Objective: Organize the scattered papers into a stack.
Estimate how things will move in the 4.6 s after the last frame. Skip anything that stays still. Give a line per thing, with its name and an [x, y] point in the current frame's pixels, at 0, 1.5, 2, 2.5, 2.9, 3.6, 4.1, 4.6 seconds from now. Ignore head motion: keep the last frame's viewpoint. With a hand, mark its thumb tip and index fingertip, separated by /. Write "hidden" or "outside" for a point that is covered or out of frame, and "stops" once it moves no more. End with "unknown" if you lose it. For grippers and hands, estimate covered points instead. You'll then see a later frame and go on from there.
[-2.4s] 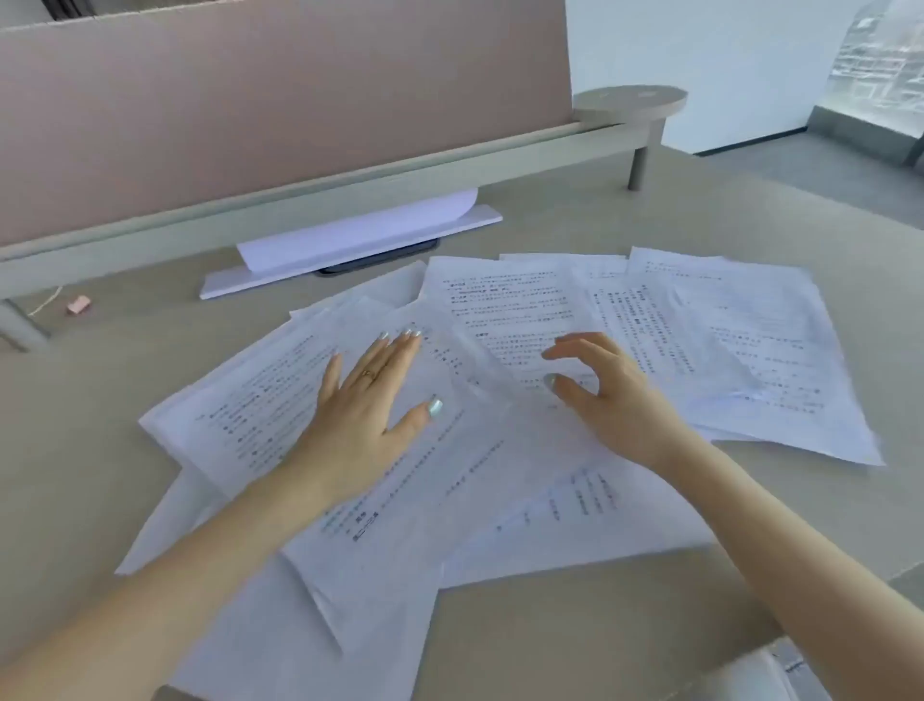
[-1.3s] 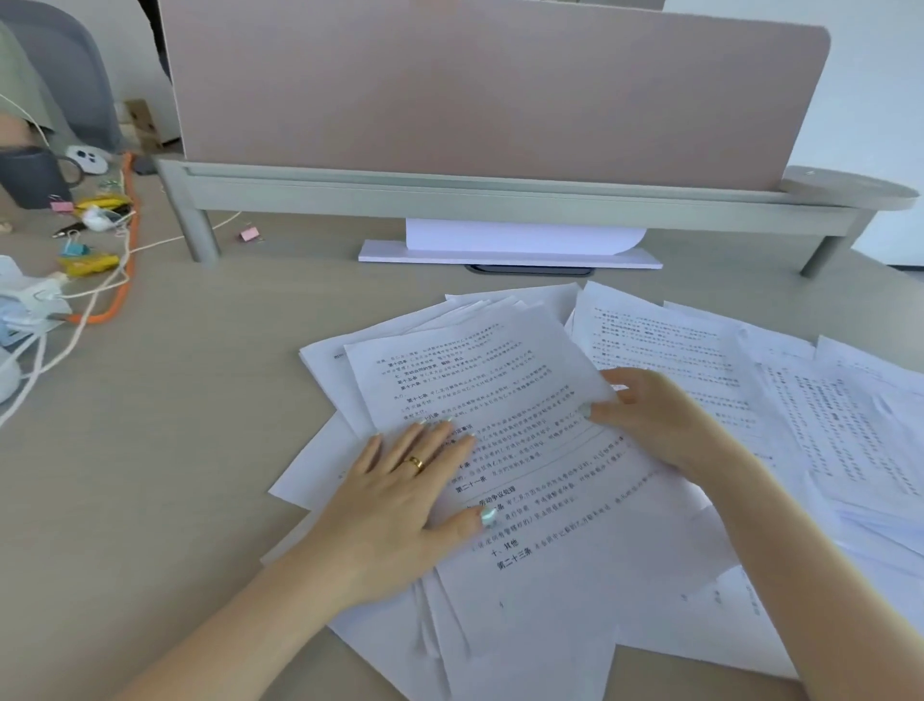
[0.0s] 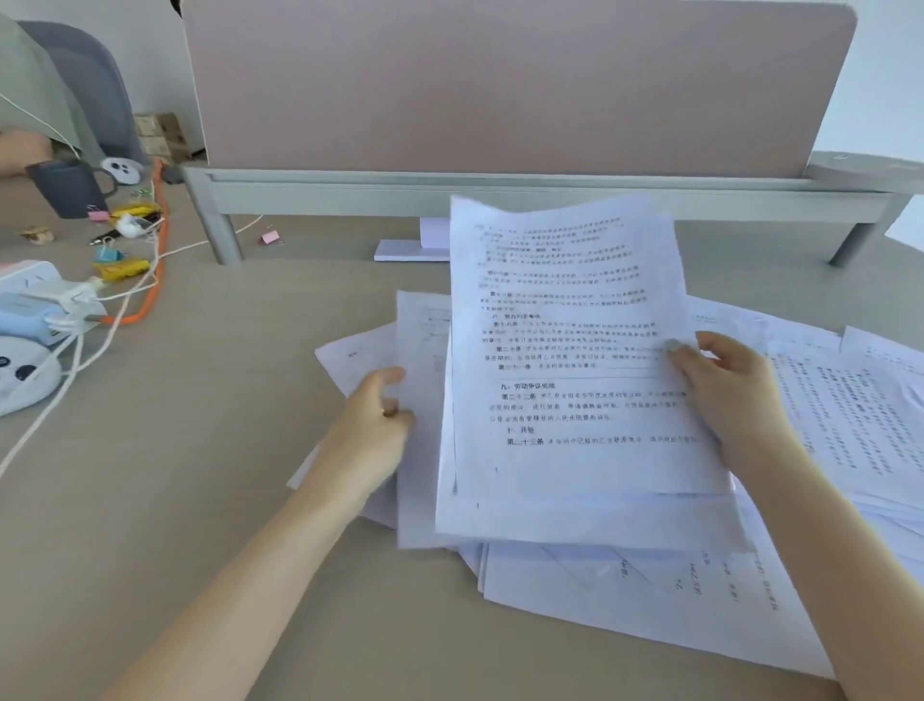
stack of printed white papers: [577, 369] [479, 413] [323, 343] [204, 302] [528, 441] [561, 426] [463, 246] [637, 129]
left hand: [409, 400]/[410, 358] [406, 375]/[411, 363] [276, 362]/[278, 357] [207, 365]/[200, 362] [418, 368]/[391, 347] [472, 350]/[477, 363] [395, 160]/[374, 173] [556, 86]/[555, 91]
right hand: [670, 340]/[658, 346] [596, 387]/[603, 361] [604, 395]/[615, 362] [609, 397]/[621, 364] [691, 370]/[683, 355] [711, 367]/[731, 358] [697, 386]/[697, 369] [842, 327]/[779, 337]

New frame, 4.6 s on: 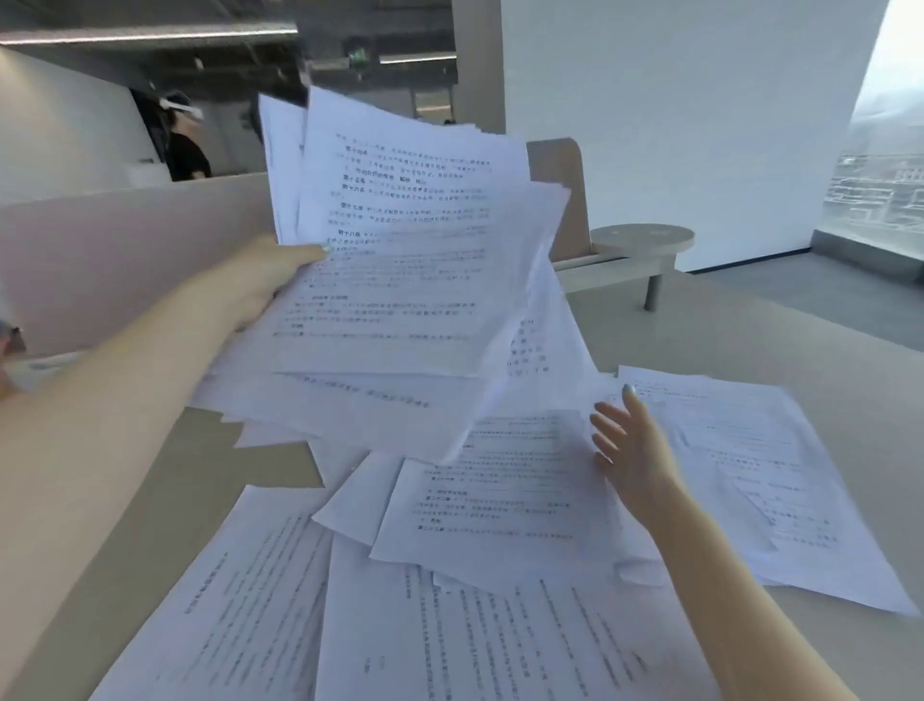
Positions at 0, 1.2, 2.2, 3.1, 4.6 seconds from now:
stack of printed white papers: [404, 275] [426, 463] [429, 577] [304, 679] [229, 264]
left hand: [333, 251]/[337, 252] [365, 422]/[365, 414] [146, 532]/[169, 554] [257, 566]/[226, 523] [125, 350]/[126, 351]
right hand: [616, 390]/[588, 402] [546, 422]/[578, 400] [449, 483]/[427, 455] [257, 546]/[290, 524] [349, 270]/[353, 246]

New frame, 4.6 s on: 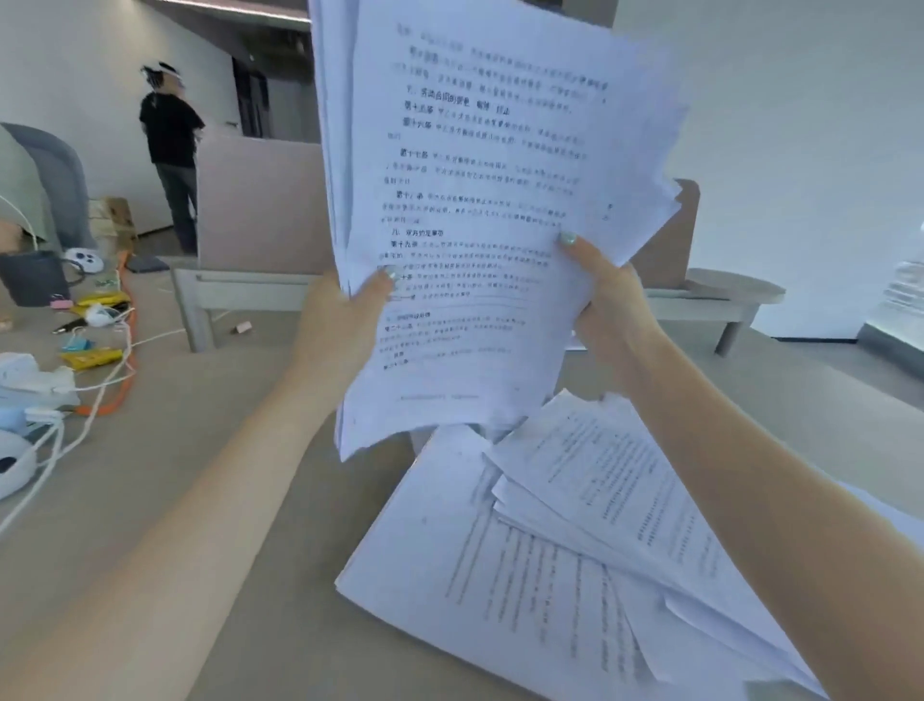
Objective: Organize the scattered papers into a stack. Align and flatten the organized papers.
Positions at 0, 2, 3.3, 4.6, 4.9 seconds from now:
stack of printed white papers: [476, 217] [660, 523] [824, 496] [818, 583] [819, 560]
left hand: [396, 264]/[408, 263] [660, 461]/[651, 444] [732, 452]/[717, 452] [744, 484]/[739, 472] [732, 473]/[755, 449]
right hand: [553, 244]/[549, 227] [795, 670]/[796, 617] outside outside outside

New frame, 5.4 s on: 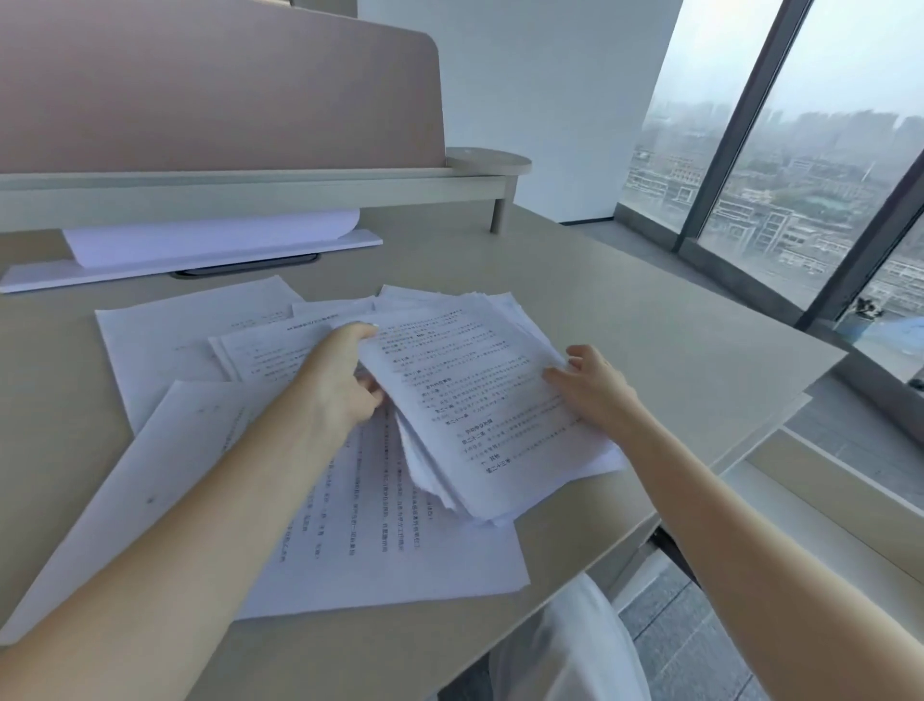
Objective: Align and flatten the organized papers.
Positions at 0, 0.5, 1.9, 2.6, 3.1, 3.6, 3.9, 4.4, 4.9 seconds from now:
stack of printed white papers: [476, 397] [470, 358] [358, 496] [389, 401] [394, 402] [437, 385] [349, 408] [348, 359] [345, 388]
left hand: [385, 335]/[386, 337] [422, 345]/[423, 312] [340, 627]/[349, 479] [333, 400]/[309, 360] [278, 370]/[247, 334] [258, 389]/[243, 353] [214, 328]/[181, 314] [210, 333]/[223, 351] [268, 391]/[271, 368]
right hand: [550, 370]/[565, 350] [541, 338]/[560, 341] [358, 395]/[369, 395] [431, 329]/[433, 345] [445, 342]/[442, 348] [493, 350]/[495, 348] [410, 353]/[410, 341] [427, 331]/[414, 324] [409, 345]/[423, 318]

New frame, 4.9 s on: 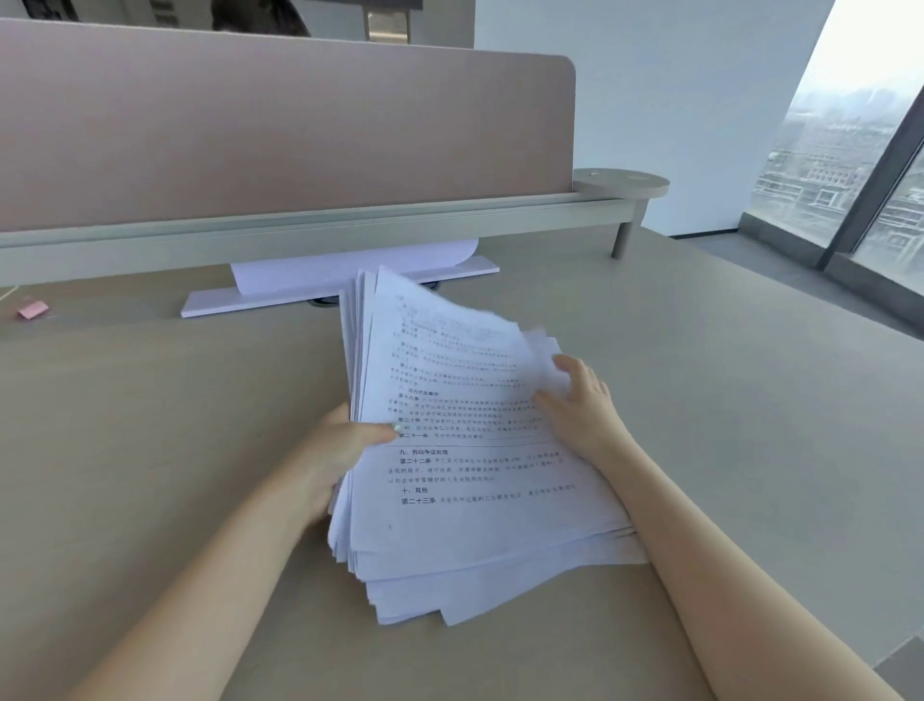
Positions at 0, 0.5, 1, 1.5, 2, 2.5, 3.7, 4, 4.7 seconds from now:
stack of printed white papers: [469, 434] [640, 152] [736, 288] [779, 302] [856, 315] outside [911, 265] [872, 330] [854, 317]
left hand: [399, 434]/[401, 409] [528, 235]/[540, 203] [650, 196]/[668, 196] [706, 234]/[721, 215] [809, 192]/[794, 167] [909, 114]/[840, 114] [864, 202]/[841, 233] [821, 286]/[786, 294] [758, 350]/[788, 341]
right hand: [536, 391]/[550, 359] [729, 170]/[719, 164] [831, 211]/[801, 214] [868, 283]/[853, 275] outside outside outside outside outside/[908, 363]

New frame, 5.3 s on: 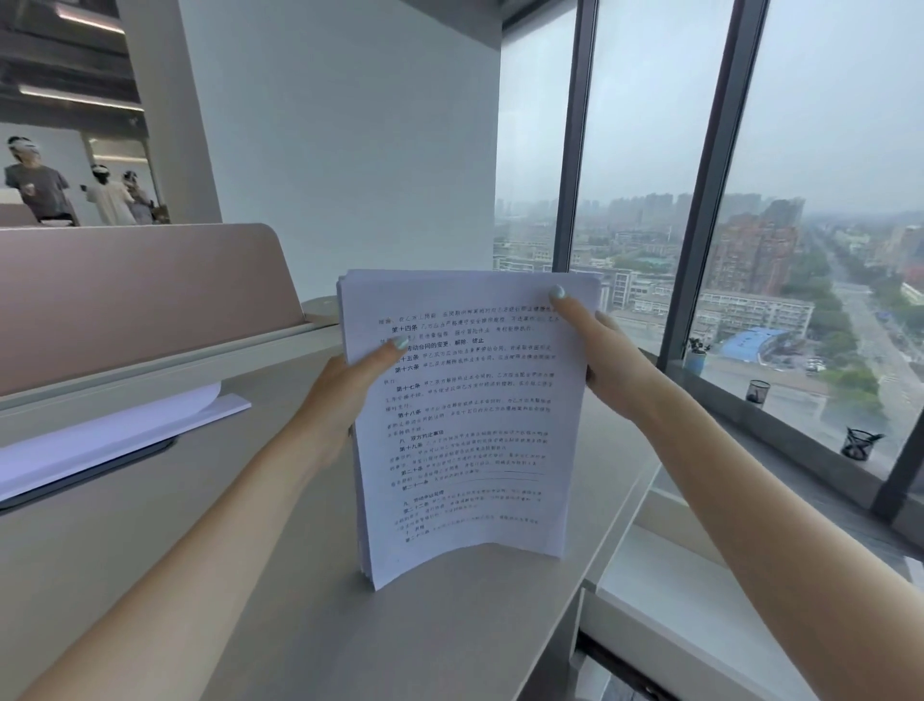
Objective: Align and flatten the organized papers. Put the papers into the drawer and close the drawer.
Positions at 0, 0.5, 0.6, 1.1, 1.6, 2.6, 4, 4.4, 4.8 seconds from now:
stack of printed white papers: [465, 419] [468, 430] [466, 434] [470, 432] [471, 424] [745, 542] [716, 611] stops
left hand: [411, 334]/[416, 333] [402, 347]/[425, 350] [397, 347]/[428, 354] [409, 364]/[421, 376] [397, 402]/[421, 404] [688, 530]/[695, 533] [661, 586]/[656, 598] [680, 566]/[646, 563] [649, 563]/[645, 523]
right hand: [544, 292]/[526, 300] [415, 302]/[434, 235] [379, 280]/[403, 201] [344, 313]/[358, 236] [550, 399]/[536, 401] outside/[862, 563] [822, 644]/[868, 661] [812, 606]/[833, 591] outside

